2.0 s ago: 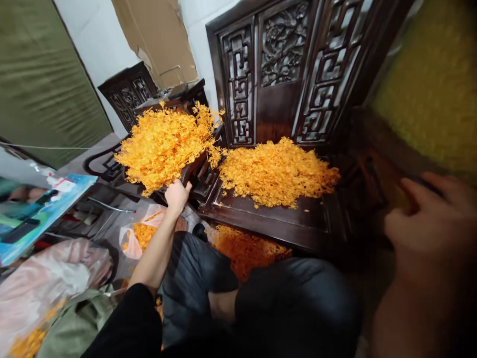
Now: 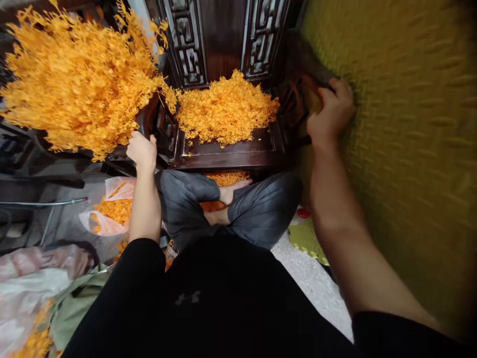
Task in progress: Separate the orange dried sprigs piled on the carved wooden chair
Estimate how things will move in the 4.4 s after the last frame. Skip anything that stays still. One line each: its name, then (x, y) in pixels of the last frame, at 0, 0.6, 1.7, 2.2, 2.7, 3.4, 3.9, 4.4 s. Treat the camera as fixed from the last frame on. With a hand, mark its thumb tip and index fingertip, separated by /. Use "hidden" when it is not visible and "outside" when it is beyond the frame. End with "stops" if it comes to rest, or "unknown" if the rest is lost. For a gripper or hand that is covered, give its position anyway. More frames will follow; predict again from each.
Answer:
left hand: (151, 139)/(137, 137) (151, 138)/(140, 137) (156, 149)/(146, 149) (85, 94)/(91, 89) outside (81, 33)/(66, 16) (93, 55)/(90, 43) (79, 76)/(70, 65)
right hand: (320, 95)/(323, 93) (315, 105)/(319, 92) (311, 111)/(314, 91) (158, 78)/(153, 74) (48, 53)/(51, 51) outside outside unknown

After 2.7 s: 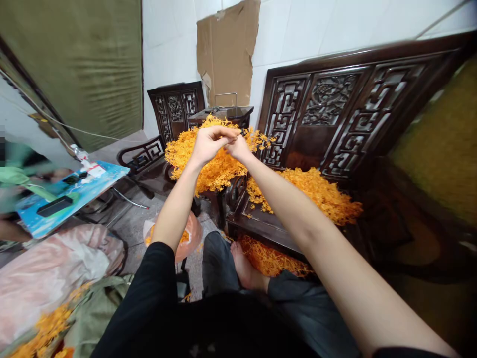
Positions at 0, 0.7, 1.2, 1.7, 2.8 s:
orange branching sprig: hidden (283, 105) (300, 112) (427, 146) (270, 262)
left hand: (229, 135)/(231, 132) (236, 135)/(232, 127) (235, 144)/(235, 138) (225, 153)/(222, 146) (271, 244)/(265, 249)
right hand: (220, 142)/(220, 141) (268, 111)/(261, 121) (324, 71)/(295, 94) (434, 131)/(403, 130) (290, 285)/(289, 282)

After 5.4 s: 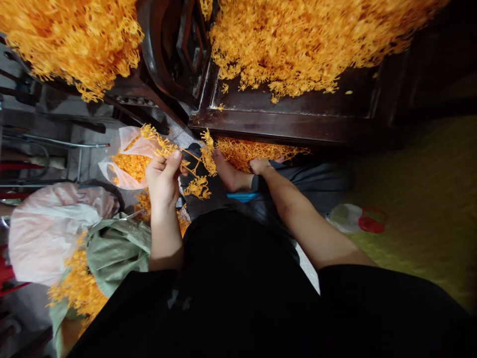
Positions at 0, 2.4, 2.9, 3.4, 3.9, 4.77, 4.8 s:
orange branching sprig: (186, 159) (243, 162) (241, 156) (223, 163) (243, 173) (251, 191) (253, 196)
left hand: (181, 151)/(179, 161) (234, 155)/(241, 177) (236, 164)/(235, 185) (212, 148)/(213, 166) (252, 169)/(243, 162) (260, 199)/(248, 184) (263, 203)/(246, 187)
right hand: (209, 163)/(211, 156) (257, 160)/(253, 153) (242, 171)/(248, 170) (272, 169)/(276, 178) (260, 165)/(267, 172) (277, 196)/(284, 202) (278, 199)/(286, 205)

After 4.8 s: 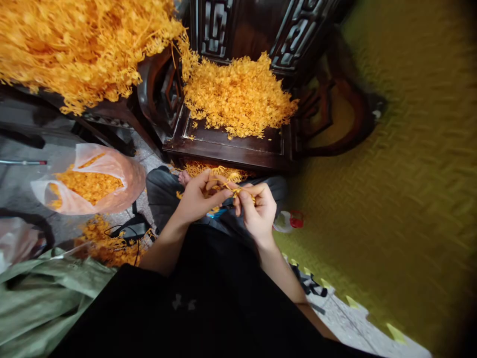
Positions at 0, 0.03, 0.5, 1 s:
orange branching sprig: (225, 191) (226, 194) (208, 194) (225, 200)
left hand: (232, 193)/(222, 186) (234, 196)/(221, 188) (215, 182)/(199, 190) (228, 203)/(207, 198)
right hand: (241, 192)/(246, 197) (242, 194)/(247, 199) (241, 236)/(244, 244) (238, 205)/(233, 195)

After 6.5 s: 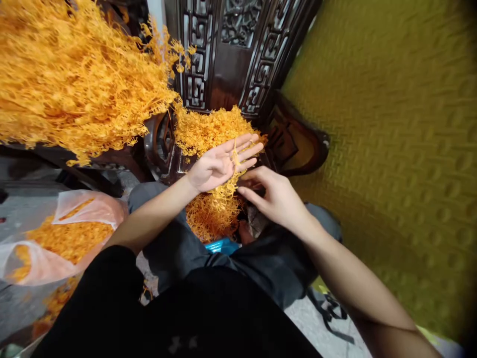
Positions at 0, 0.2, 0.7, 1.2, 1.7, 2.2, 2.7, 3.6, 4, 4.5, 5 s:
orange branching sprig: (232, 177) (231, 176) (232, 186) (239, 176) (219, 168) (217, 177) (219, 186) (217, 165) (226, 155) (234, 142) (232, 160)
left hand: (234, 172)/(258, 140) (236, 166)/(254, 130) (228, 144)/(222, 157) (237, 173)/(245, 153) (246, 170)/(234, 168) (227, 189)/(226, 184) (236, 194)/(225, 201) (234, 172)/(222, 178) (238, 164)/(224, 167) (244, 154)/(235, 158) (241, 171)/(237, 172)
right hand: (239, 192)/(241, 184) (224, 195)/(233, 182) (244, 174)/(243, 172) (249, 155)/(249, 156) (240, 159)/(246, 166) (243, 163)/(240, 159) (260, 143)/(265, 159) (240, 139)/(236, 137) (252, 102)/(249, 110) (241, 129)/(246, 132) (234, 158)/(230, 157)

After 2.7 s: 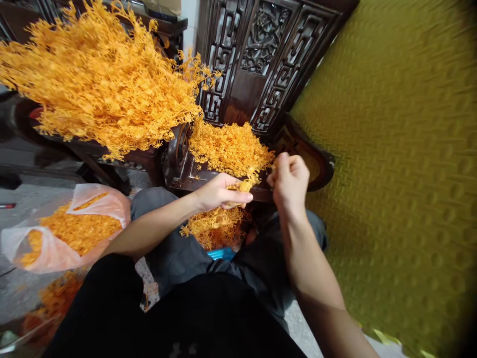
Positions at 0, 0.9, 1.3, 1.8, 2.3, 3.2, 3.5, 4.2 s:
orange branching sprig: (240, 190) (236, 171) (242, 164) (250, 154) (246, 169) (235, 164) (233, 167) (233, 176)
left hand: (257, 197)/(244, 204) (252, 179)/(239, 184) (252, 173)/(239, 175) (258, 165)/(250, 168) (253, 181)/(248, 181) (238, 174)/(229, 170) (239, 178)/(227, 177) (240, 184)/(228, 187)
right hand: (279, 156)/(280, 171) (260, 151)/(254, 149) (271, 121)/(266, 127) (257, 142)/(261, 146) (248, 168)/(244, 166) (255, 138)/(259, 147) unknown

